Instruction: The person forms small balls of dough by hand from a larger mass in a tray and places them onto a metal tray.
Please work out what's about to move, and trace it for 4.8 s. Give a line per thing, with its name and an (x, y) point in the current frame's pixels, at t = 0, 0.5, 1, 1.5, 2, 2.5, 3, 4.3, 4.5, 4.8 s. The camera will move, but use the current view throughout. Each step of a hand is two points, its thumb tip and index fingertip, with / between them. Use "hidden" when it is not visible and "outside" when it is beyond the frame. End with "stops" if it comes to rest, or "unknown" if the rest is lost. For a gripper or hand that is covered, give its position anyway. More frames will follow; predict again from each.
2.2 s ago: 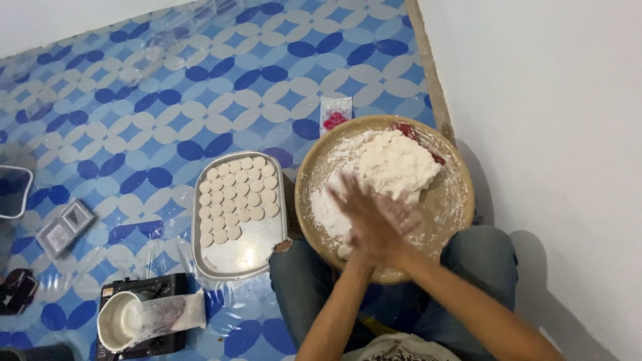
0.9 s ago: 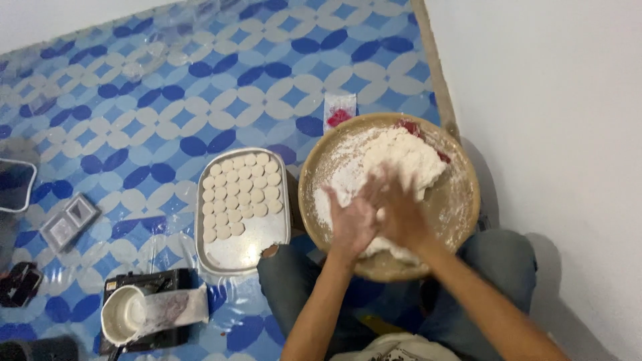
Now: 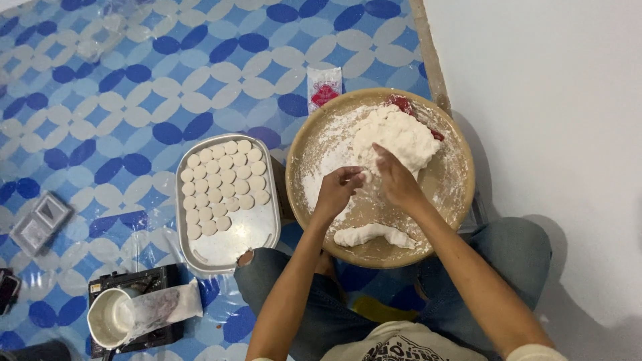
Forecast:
left hand: (365, 176)/(361, 170) (347, 210)/(346, 188) (367, 220)/(362, 188) (377, 214)/(350, 187) (384, 235)/(371, 207) (385, 231)/(365, 205) (382, 230)/(358, 204) (374, 219)/(373, 198) (371, 216)/(353, 190) (381, 214)/(388, 193)
right hand: (379, 158)/(373, 145) (372, 209)/(370, 194) (370, 205)/(364, 186) (384, 202)/(382, 181) (384, 201)/(380, 188) (385, 203)/(381, 184) (387, 203)/(382, 187) stops

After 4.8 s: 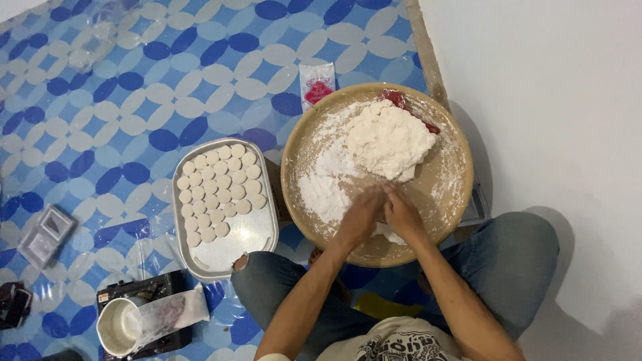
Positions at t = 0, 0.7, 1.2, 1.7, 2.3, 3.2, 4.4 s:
small white dough ball: hidden (381, 218) (382, 228) (373, 210) (366, 208) hidden hidden
left hand: (378, 213)/(385, 191) (364, 213)/(365, 202) (374, 220)/(377, 209) (370, 215)/(372, 206) (361, 213)/(362, 207) (350, 197)/(353, 190) (360, 198)/(357, 190)
right hand: (384, 201)/(382, 187) (388, 223)/(391, 211) (386, 228)/(406, 217) (382, 222)/(391, 218) (379, 220)/(382, 209) (370, 216)/(376, 201) (385, 213)/(377, 194)

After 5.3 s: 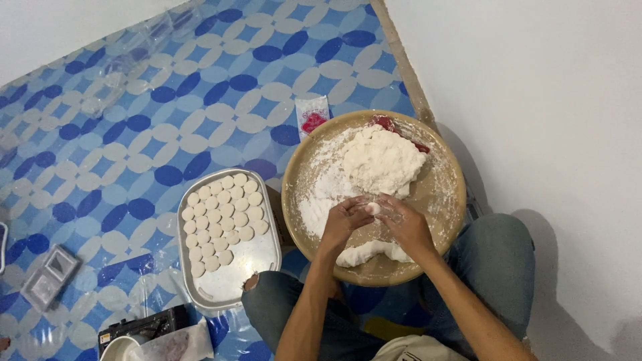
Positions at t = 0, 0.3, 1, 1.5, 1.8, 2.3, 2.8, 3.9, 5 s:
left hand: (370, 207)/(367, 198) (372, 208)/(368, 195) (378, 213)/(370, 195) (379, 214)/(371, 194) (377, 215)/(370, 197) (381, 215)/(375, 198) (375, 212)/(363, 192) (381, 212)/(367, 190) (384, 217)/(368, 194)
right hand: (375, 218)/(379, 196) (370, 218)/(367, 193) (372, 224)/(368, 203) (368, 228)/(368, 203) (368, 234)/(368, 201) (370, 228)/(372, 205) (373, 223)/(373, 194) (379, 202)/(378, 196) (378, 205)/(374, 196)

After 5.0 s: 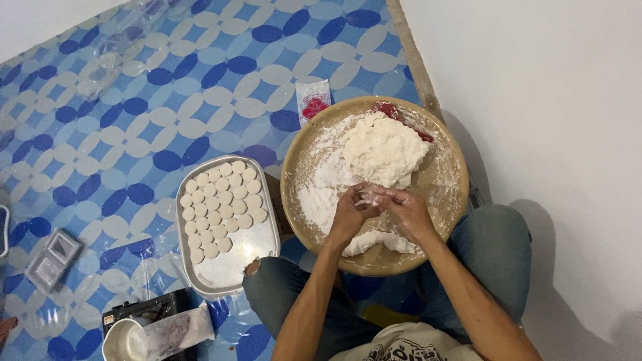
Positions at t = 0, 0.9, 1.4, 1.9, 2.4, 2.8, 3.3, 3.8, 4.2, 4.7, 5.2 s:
small white dough ball: (369, 199) (377, 198) (369, 195) (368, 197) (375, 200) (372, 196) (377, 198) (390, 191) (389, 192) (386, 194) (383, 194)
left hand: (386, 209)/(371, 185) (379, 203)/(366, 184) (372, 194)/(359, 182) (374, 199)/(362, 183) (383, 207)/(359, 179) (381, 203)/(349, 176) (380, 205)/(360, 181) (364, 197)/(354, 181) (370, 199)/(358, 183) (373, 201)/(363, 188) (368, 191)/(369, 188)
right hand: (380, 196)/(377, 187) (383, 194)/(382, 187) (372, 206)/(372, 188) (371, 211)/(372, 185) (381, 198)/(379, 181) (380, 199)/(379, 186) (382, 195)/(382, 186) (395, 183)/(395, 177) (394, 185)/(393, 178) (390, 187)/(389, 180) (385, 192)/(388, 185)

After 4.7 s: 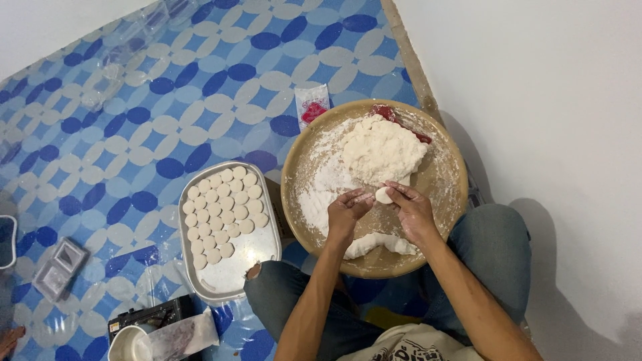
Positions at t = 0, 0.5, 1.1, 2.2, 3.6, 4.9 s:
small white dough ball: (384, 196) (381, 195) (384, 189) (382, 190) (377, 199) (366, 198)
right hand: (388, 188)/(387, 181) (383, 193)/(386, 186) (385, 194)/(390, 180) (384, 193)/(387, 180) (379, 196)/(381, 188) (368, 205)/(373, 184)

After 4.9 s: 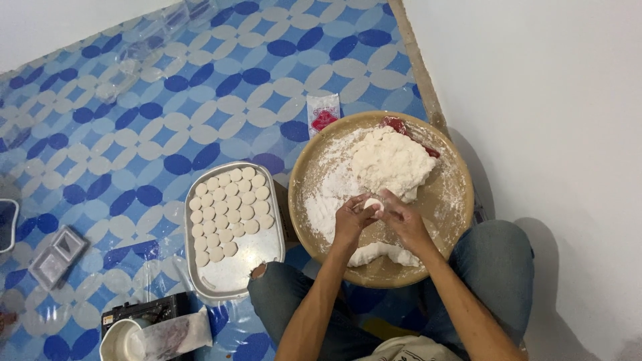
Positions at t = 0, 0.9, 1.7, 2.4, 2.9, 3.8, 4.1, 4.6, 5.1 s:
small white dough ball: (373, 207) (368, 206) (379, 214) (379, 217) (383, 218) (382, 215) (383, 213) (379, 215) (385, 218)
left hand: (376, 204)/(368, 195) (374, 203)/(367, 196) (384, 218)/(375, 198) stops
right hand: (375, 214)/(381, 193) (373, 221)/(378, 200) (370, 232)/(380, 198) (366, 235)/(375, 196) (364, 234)/(379, 201) (369, 228)/(376, 202) (371, 229)/(379, 197) (371, 229)/(376, 202) (365, 234)/(378, 196)

